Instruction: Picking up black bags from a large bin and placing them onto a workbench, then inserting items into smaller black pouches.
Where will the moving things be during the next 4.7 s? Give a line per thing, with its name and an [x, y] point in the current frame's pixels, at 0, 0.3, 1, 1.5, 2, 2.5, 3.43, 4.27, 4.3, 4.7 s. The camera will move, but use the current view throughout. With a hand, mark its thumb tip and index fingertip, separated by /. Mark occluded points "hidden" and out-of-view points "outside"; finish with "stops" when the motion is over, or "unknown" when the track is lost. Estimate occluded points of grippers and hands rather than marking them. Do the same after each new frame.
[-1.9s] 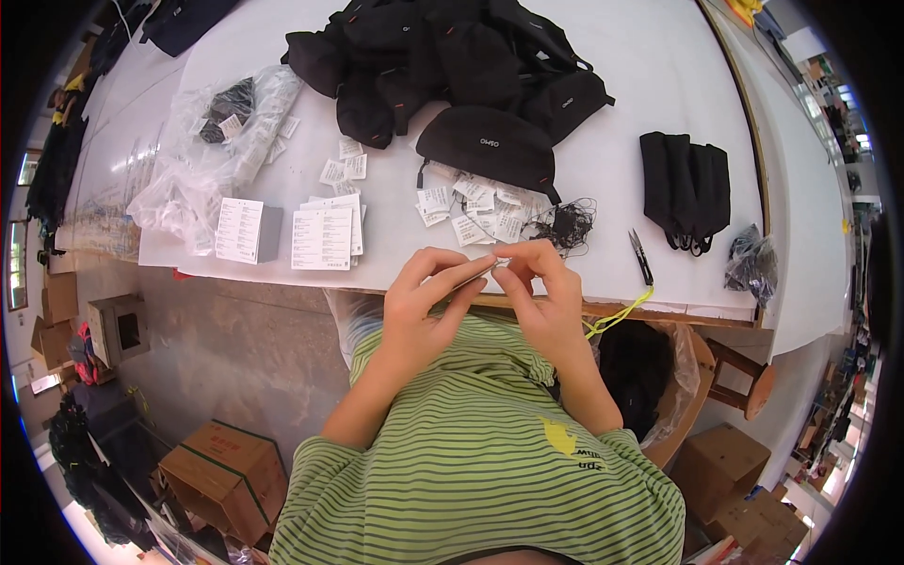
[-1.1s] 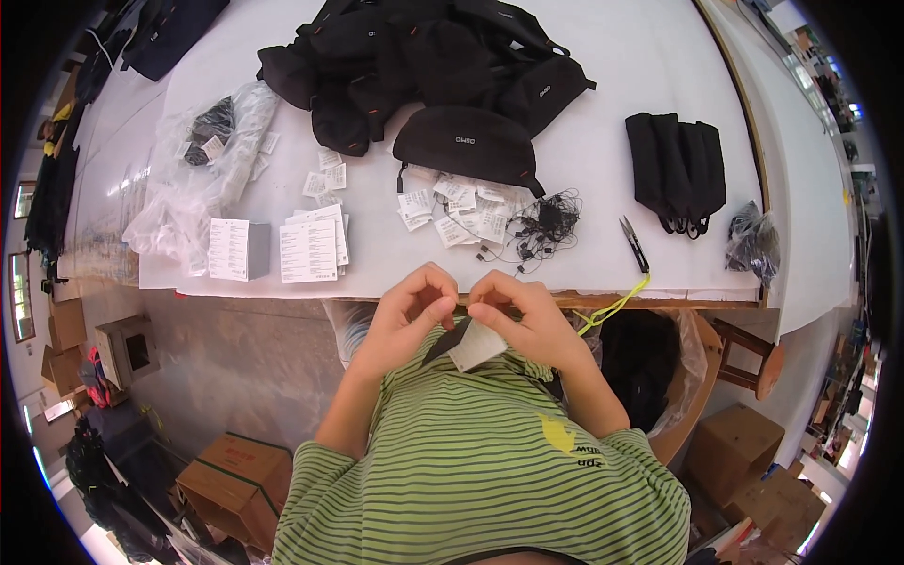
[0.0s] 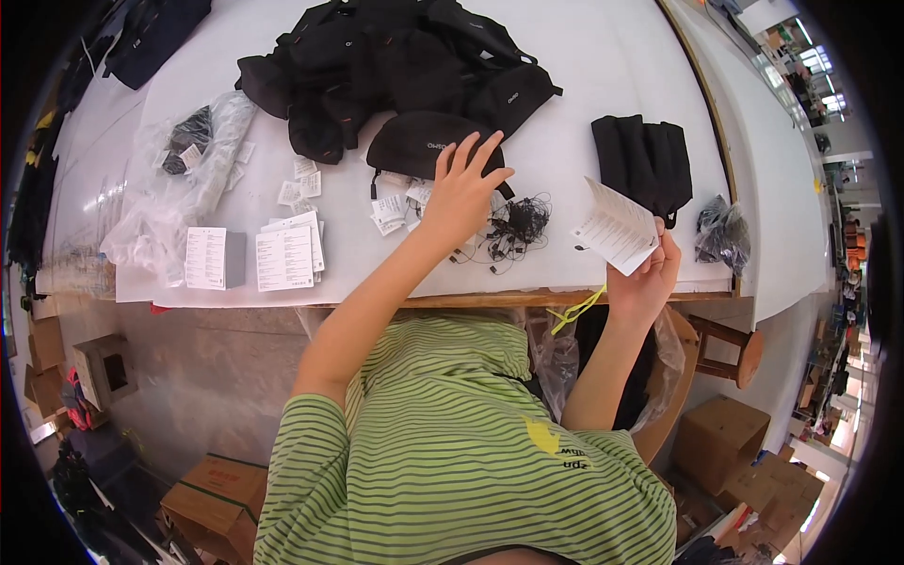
black zippered pouch: [432, 147] [424, 155] [409, 209] [402, 215] [405, 224] stops
folded paper hang tag with string: [617, 227] [590, 248] [468, 291] [434, 320] [459, 287] [441, 293] [436, 322] [443, 302] [443, 302] [444, 294]
left hand: [484, 188]/[507, 175] [484, 206]/[494, 194] [419, 281]/[422, 268] [397, 270]/[394, 269] [382, 264]/[384, 262] [419, 292]/[417, 287] [412, 296]/[410, 292] [431, 297]/[426, 300] [431, 299]/[426, 302] [438, 316]/[433, 314]
right hand: [670, 234]/[659, 234] [633, 238]/[624, 241] [442, 283]/[442, 276] [442, 292]/[455, 275] [436, 301]/[438, 284] [471, 282]/[462, 272] [432, 314]/[440, 305] [444, 292]/[445, 292] [444, 293]/[445, 293] [449, 313]/[451, 308]

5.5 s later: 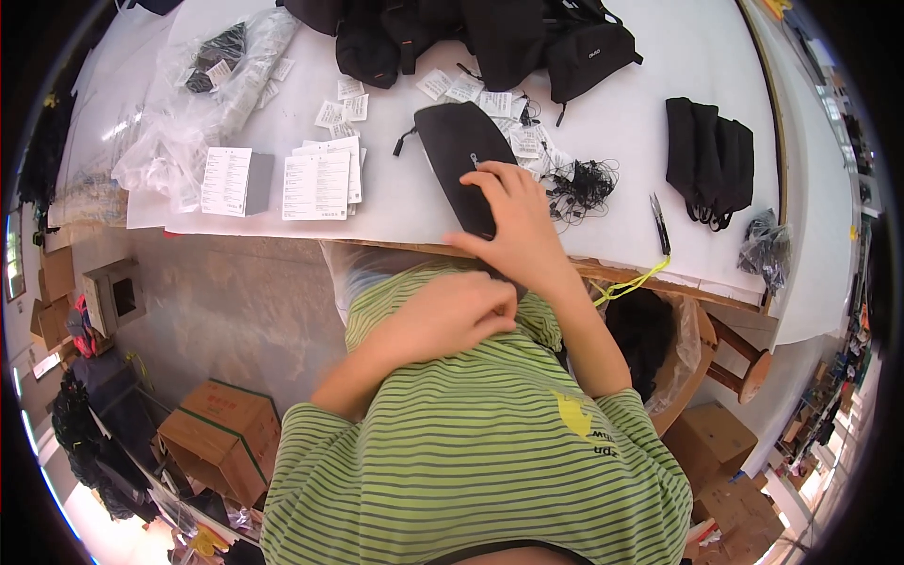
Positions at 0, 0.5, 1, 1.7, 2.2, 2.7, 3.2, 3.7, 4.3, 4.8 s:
black zippered pouch: [468, 162] [485, 171] [465, 230] [463, 238] [468, 240] [468, 239] [456, 212] [460, 180] [464, 194] [464, 204]
folded paper hang tag with string: [511, 287] [533, 286] hidden hidden hidden hidden [531, 286] [520, 273] [629, 263] [635, 208]
left hand: [511, 326]/[503, 315] [462, 230]/[469, 198] [444, 257]/[457, 233] [445, 264]/[449, 247] [449, 270]/[452, 253] [449, 261]/[457, 240] [441, 231]/[449, 214] [446, 215]/[443, 200] [458, 221]/[461, 176] [460, 228]/[466, 188]
right hand: [464, 223]/[474, 182] [532, 204]/[531, 188] [516, 247]/[508, 228] [506, 257]/[501, 238] [513, 252]/[509, 235] [510, 253]/[504, 235] [496, 212]/[493, 200] [510, 293]/[520, 255] [618, 267]/[626, 255] [638, 196]/[629, 196]

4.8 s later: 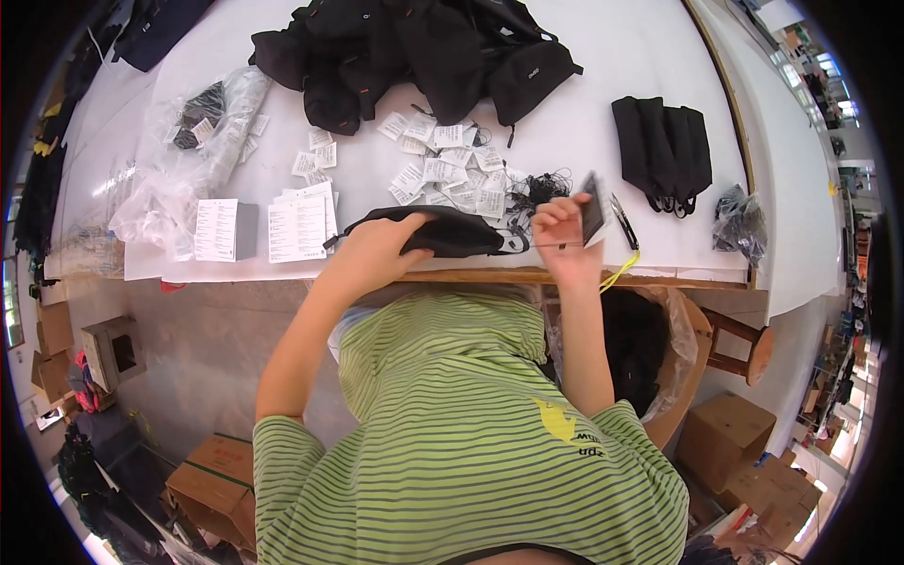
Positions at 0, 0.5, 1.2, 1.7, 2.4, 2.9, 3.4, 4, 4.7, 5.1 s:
black zippered pouch: [429, 232] [430, 230] [428, 234] [428, 233] [431, 234] [427, 237] [430, 236] [432, 237] [435, 219] [453, 233]
folded paper hang tag with string: [592, 209] [583, 198] [584, 195] [578, 193] hidden hidden hidden hidden hidden hidden
left hand: [429, 254]/[431, 217] [429, 260]/[426, 236] [426, 262]/[424, 245] [428, 259]/[425, 245] [432, 264]/[423, 241] [425, 180]/[401, 161] [414, 202]/[404, 184] [412, 248]/[406, 218] [431, 223]/[428, 202] [458, 235]/[455, 211]
right hand: [593, 197]/[583, 198] [591, 184]/[580, 204] [585, 189]/[565, 193] [591, 179]/[573, 187] [443, 252]/[452, 237] [460, 257]/[474, 244] [462, 255]/[477, 241] [466, 247]/[474, 227] [498, 182]/[481, 169] [490, 172]/[498, 163]

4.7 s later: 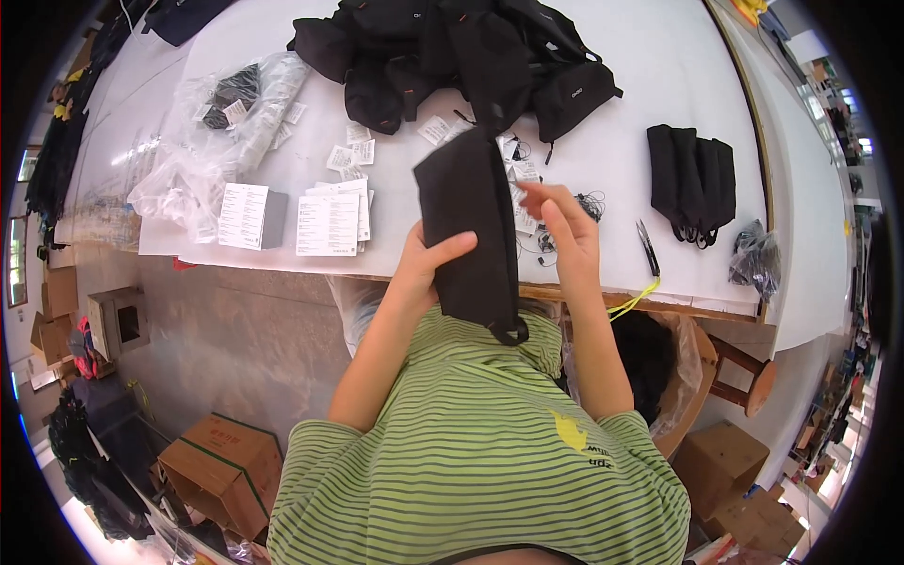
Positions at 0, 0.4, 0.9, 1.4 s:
black zippered pouch: [472, 230] [490, 246] [448, 221] [462, 234]
left hand: [470, 234]/[465, 212] [496, 249]/[492, 224] [436, 203]/[453, 202] [458, 224]/[466, 207]
right hand: [541, 202]/[523, 187] [533, 192]/[542, 183] [492, 302]/[497, 287] [497, 276]/[504, 263]

